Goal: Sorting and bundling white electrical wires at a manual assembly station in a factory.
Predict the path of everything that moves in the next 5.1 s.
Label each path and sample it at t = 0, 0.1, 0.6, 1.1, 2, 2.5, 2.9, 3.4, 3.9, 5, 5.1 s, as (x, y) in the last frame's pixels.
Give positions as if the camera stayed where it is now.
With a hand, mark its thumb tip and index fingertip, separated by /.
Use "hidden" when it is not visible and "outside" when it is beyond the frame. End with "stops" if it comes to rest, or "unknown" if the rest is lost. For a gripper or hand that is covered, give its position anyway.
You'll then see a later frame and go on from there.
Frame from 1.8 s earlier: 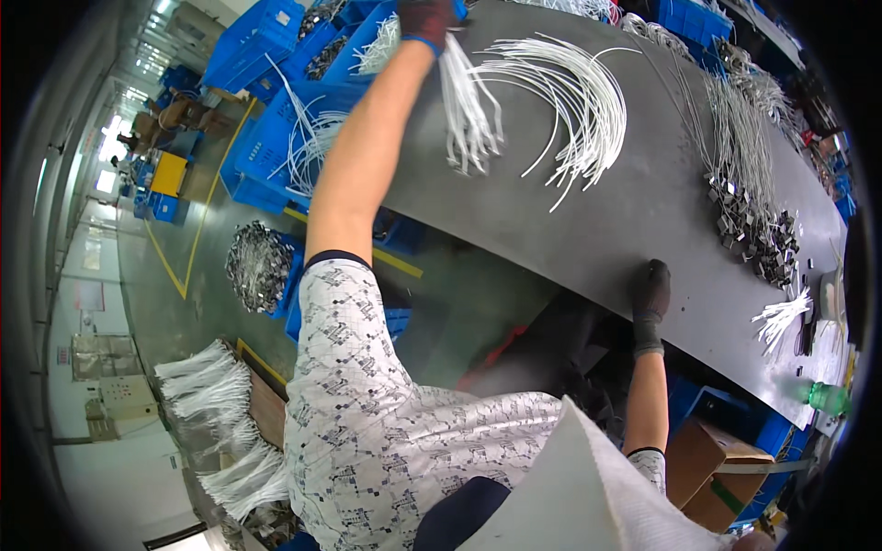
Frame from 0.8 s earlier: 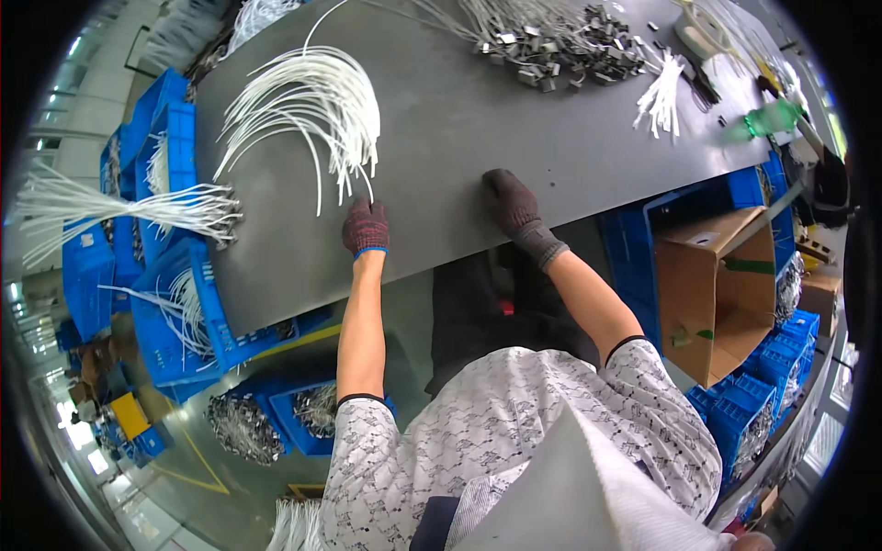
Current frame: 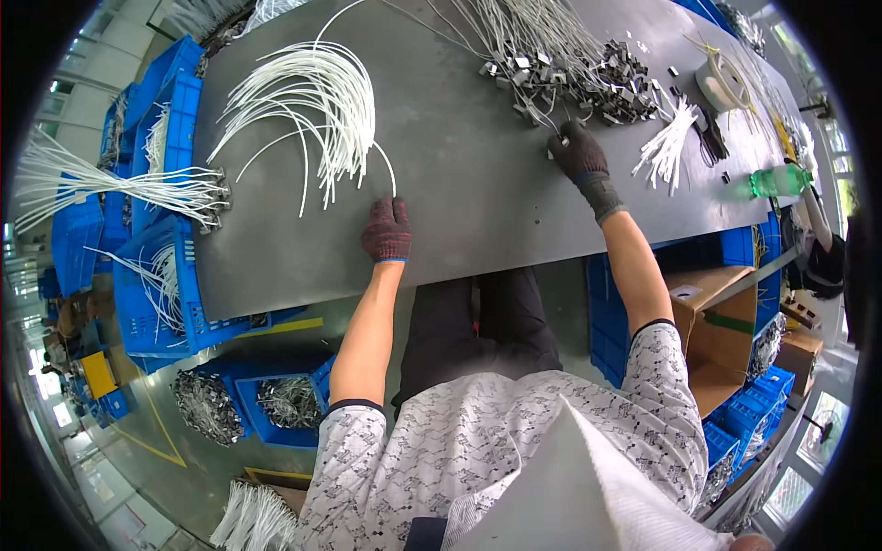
white sleeve tube: (369, 142) (373, 138) (366, 147) (356, 158) (369, 88) (551, 195) (551, 227) (442, 150) stops
thin wire with metal connector: (526, 94) (527, 97) (538, 100) (593, 226) (546, 245) (569, 287) (561, 249) (442, 147) stops
white sleeve tube: hidden hidden hidden hidden hidden hidden hidden hidden (354, 111) (455, 86) (414, 69)
thin wire with metal connector: hidden hidden hidden (564, 127) (564, 127) (564, 127) (564, 127) (564, 127) (581, 128) (564, 262) (552, 253)
left hand: (399, 201)/(390, 201) (399, 197)/(391, 199) (398, 197)/(392, 198) (398, 195)/(398, 193) (473, 109)/(475, 114) (568, 281)/(567, 283) (569, 276)/(568, 279) (474, 187)/(474, 187) (371, 173)/(366, 175) (537, 157)/(538, 158) (503, 128)/(505, 129)
right hand: (557, 140)/(563, 132) (569, 146)/(575, 139) (562, 148)/(558, 144) (607, 343)/(606, 342) (571, 349)/(570, 351) (564, 348)/(562, 347) (554, 285)/(567, 272) (557, 199)/(554, 207) (562, 201)/(569, 192) (562, 367)/(559, 358) (567, 366)/(565, 359)

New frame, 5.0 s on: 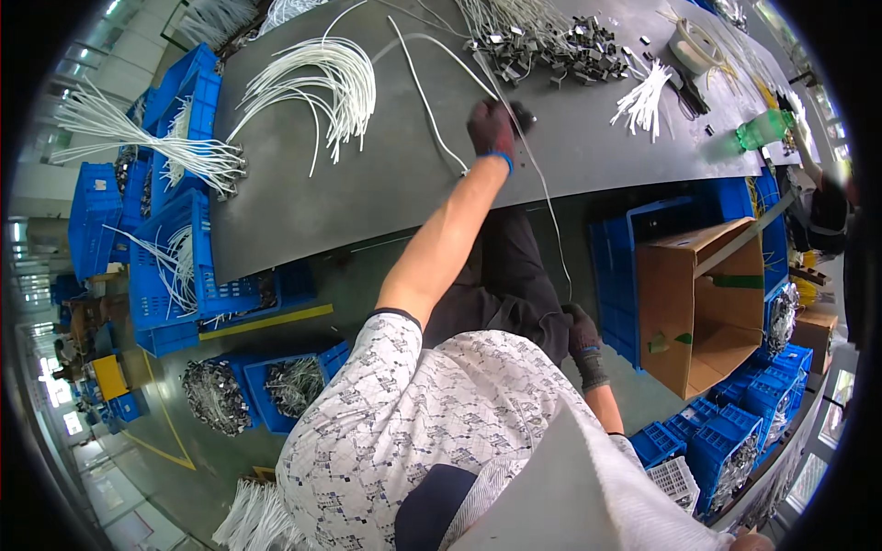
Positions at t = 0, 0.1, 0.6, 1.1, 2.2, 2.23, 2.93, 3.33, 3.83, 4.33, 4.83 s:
white sleeve tube: (416, 36) (385, 28) (445, 32) (508, 87) (432, 55) stops
thin wire with metal connector: (549, 200) (537, 194) (537, 194) (533, 148) (432, 55) stops
white sleeve tube: hidden hidden hidden hidden (341, 92) (333, 93) (420, 92) (360, 34) (368, 43) (423, 35) (477, 103)
thin wire with metal connector: (481, 74) (481, 74) (481, 74) (481, 74) (479, 63) (474, 63) (556, 176) (526, 189) (515, 201) (524, 200) (518, 163)
left hand: (503, 100)/(505, 102) (468, 76)/(471, 78) (511, 130)/(514, 131) (536, 157)/(538, 160) (363, 144)/(354, 146) (360, 146)/(352, 149) (505, 159)/(505, 159) (468, 75)/(472, 78) (464, 82)/(465, 85) (490, 132)/(492, 131) (537, 183)/(538, 184)
right hand: (567, 315)/(563, 309) (572, 316)/(569, 311) (566, 304)/(561, 296) (558, 215)/(557, 207) (521, 128)/(529, 126) (523, 131)/(529, 132) (570, 311)/(569, 311) (575, 312)/(576, 318) (571, 321)/(572, 326) (564, 309)/(563, 310) (557, 216)/(547, 227)

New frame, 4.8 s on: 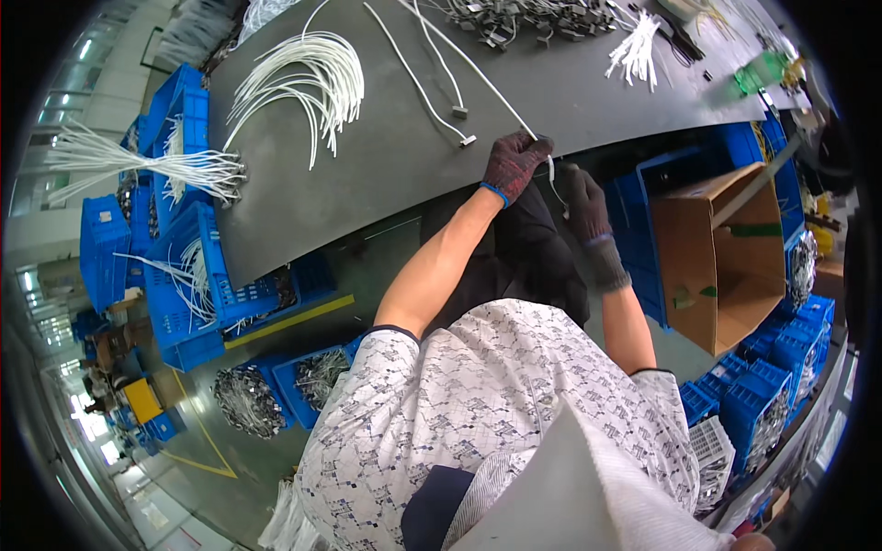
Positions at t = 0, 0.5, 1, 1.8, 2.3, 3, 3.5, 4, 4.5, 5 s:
white sleeve tube: (471, 65) (472, 82) (424, 27) stops
thin wire with metal connector: (521, 121) (473, 82) (424, 27) (424, 27) (424, 27) (424, 27) (424, 27) (424, 27) hidden hidden
white sleeve tube: hidden hidden hidden (304, 90) (293, 105) (342, 34) (450, 17) (482, 76) (430, 41) (430, 41)
thin wire with metal connector: hidden hidden hidden (563, 39) (598, 176) (533, 153) (544, 151) (480, 76) (430, 45) (430, 45)
left hand: (545, 143)/(546, 145) (541, 176)/(542, 180) (463, 113)/(460, 117) (326, 154)/(319, 160) (342, 162)/(340, 166) (437, 46)/(440, 46) (523, 112)/(527, 117) (530, 144)/(538, 147) (379, 123)/(356, 119) (327, 164)/(318, 169)
right hand: (568, 175)/(560, 189) (531, 176)/(539, 150) (549, 75)/(553, 79) (589, 105)/(580, 112) (604, 316)/(604, 315) (601, 270)/(599, 271) (593, 265)/(592, 261) (534, 142)/(532, 138) (502, 62)/(514, 47) (543, 77)/(554, 80)

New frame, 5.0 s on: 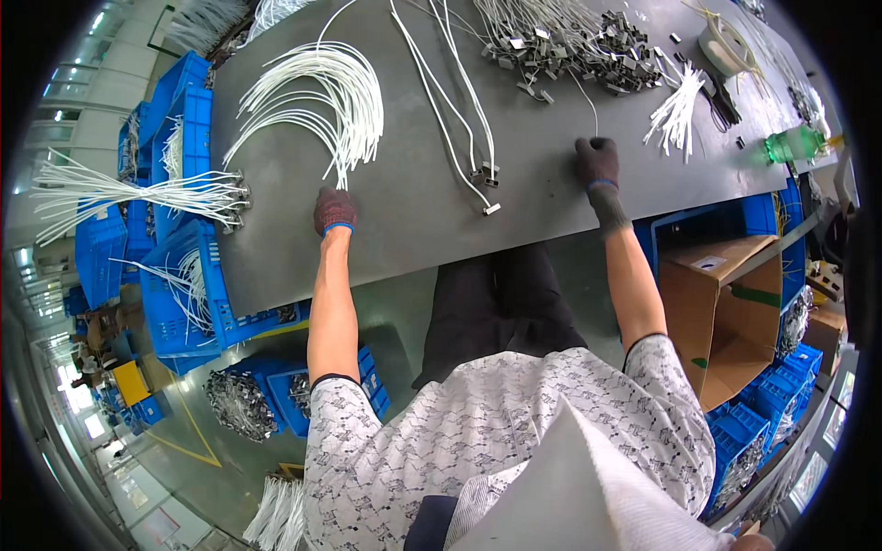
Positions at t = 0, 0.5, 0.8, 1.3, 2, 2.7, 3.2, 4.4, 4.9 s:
white sleeve tube: (328, 131) (315, 142) (321, 178) (430, 110) (568, 193) (515, 140) (477, 98) stops
thin wire with metal connector: (572, 76) (600, 151) (603, 240) (567, 222) (567, 207) (513, 119) (480, 95) (480, 95) hidden
white sleeve tube: hidden hidden hidden hidden hidden hidden hidden (423, 151) (374, 92)
thin wire with metal connector: hidden hidden hidden hidden hidden hidden (538, 87) (576, 204) (562, 223)
left hand: (344, 193)/(334, 197) (349, 204)/(343, 207) (411, 206)/(413, 203) (531, 114)/(533, 118) (571, 213)/(572, 217) (546, 211)/(543, 214) (372, 171)/(356, 172) (566, 207)/(566, 204) (499, 112)/(500, 106)
right hand: (585, 139)/(594, 140) (621, 260)/(619, 251) (610, 362)/(609, 358) (608, 337)/(607, 334) (591, 292)/(589, 290) (548, 219)/(552, 193) (550, 113)/(550, 94) (596, 339)/(595, 329) (602, 349)/(601, 346)

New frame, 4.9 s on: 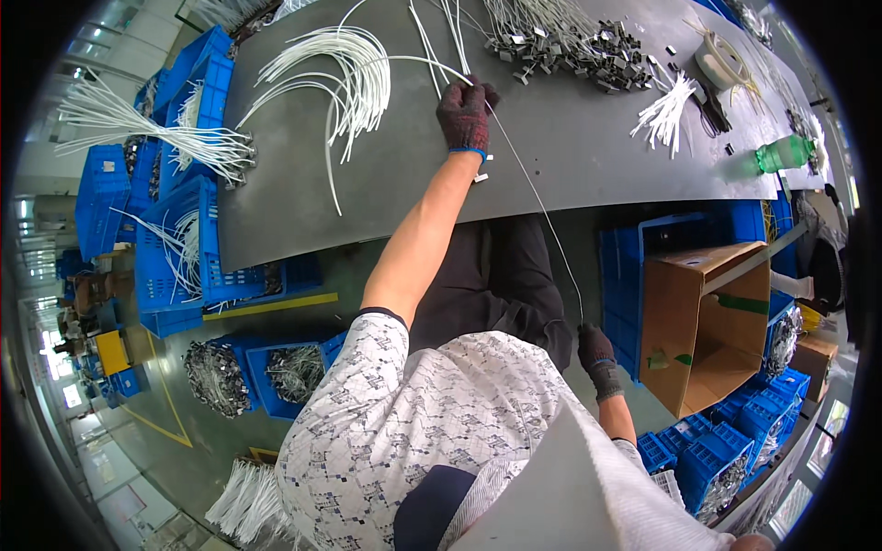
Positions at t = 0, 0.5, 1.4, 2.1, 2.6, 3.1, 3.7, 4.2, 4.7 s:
white sleeve tube: (369, 62) (457, 58) (488, 128) (449, 75) stops
thin wire with metal connector: (542, 204) (539, 203) (489, 128) (459, 80) (459, 80) (459, 80) hidden hidden hidden
white sleeve tube: hidden hidden hidden hidden (343, 108) (352, 88) (395, 58) (427, 70) (386, 55)
thin wire with metal connector: hidden hidden hidden hidden (547, 85) (596, 219) (542, 203) (552, 220) (537, 217)
left hand: (480, 88)/(482, 83) (516, 151)/(521, 155) (519, 178)/(529, 185) (418, 137)/(398, 129) (357, 163)/(349, 168) (380, 154)/(382, 153) (487, 95)/(491, 99) (509, 129)/(510, 129) (470, 101)/(473, 105)
right hand: (583, 334)/(582, 332) (575, 322)/(574, 319) (559, 185)/(522, 178) (527, 94)/(539, 80) (566, 120)/(579, 123) (582, 349)/(583, 351) (582, 325)/(581, 324) (581, 340)/(579, 339) (581, 347)/(579, 343)

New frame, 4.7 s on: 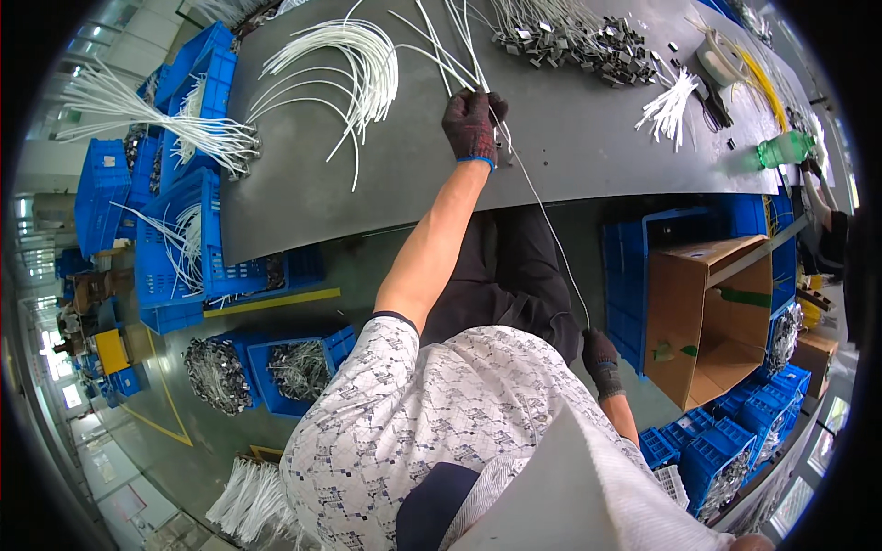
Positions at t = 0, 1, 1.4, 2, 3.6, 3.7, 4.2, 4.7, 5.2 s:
white sleeve tube: (393, 47) (513, 109) (478, 76) (478, 76) hidden hidden hidden hidden hidden
thin wire with metal connector: (543, 209) (513, 109) (478, 76) (478, 76) hidden hidden hidden hidden hidden
white sleeve tube: hidden hidden hidden (330, 97) (406, 50) (487, 35) (546, 89) (460, 46) (460, 46)
thin wire with metal connector: hidden hidden hidden (525, 43) (548, 196) (552, 189) (546, 89) (460, 46) (460, 46)
left hand: (480, 91)/(483, 95) (558, 199)/(562, 201) (482, 129)/(480, 131) (364, 174)/(357, 178) (508, 87)/(510, 90) (543, 160)/(541, 156) (563, 182)/(562, 186) (432, 119)/(415, 113) (365, 140)/(360, 145)
right hand: (588, 338)/(586, 335) (588, 204)/(562, 196) (558, 153)/(556, 150) (524, 77)/(529, 70) (585, 322)/(584, 321) (583, 321)/(581, 319) (573, 182)/(565, 182) (551, 110)/(553, 108) (546, 72)/(557, 71)

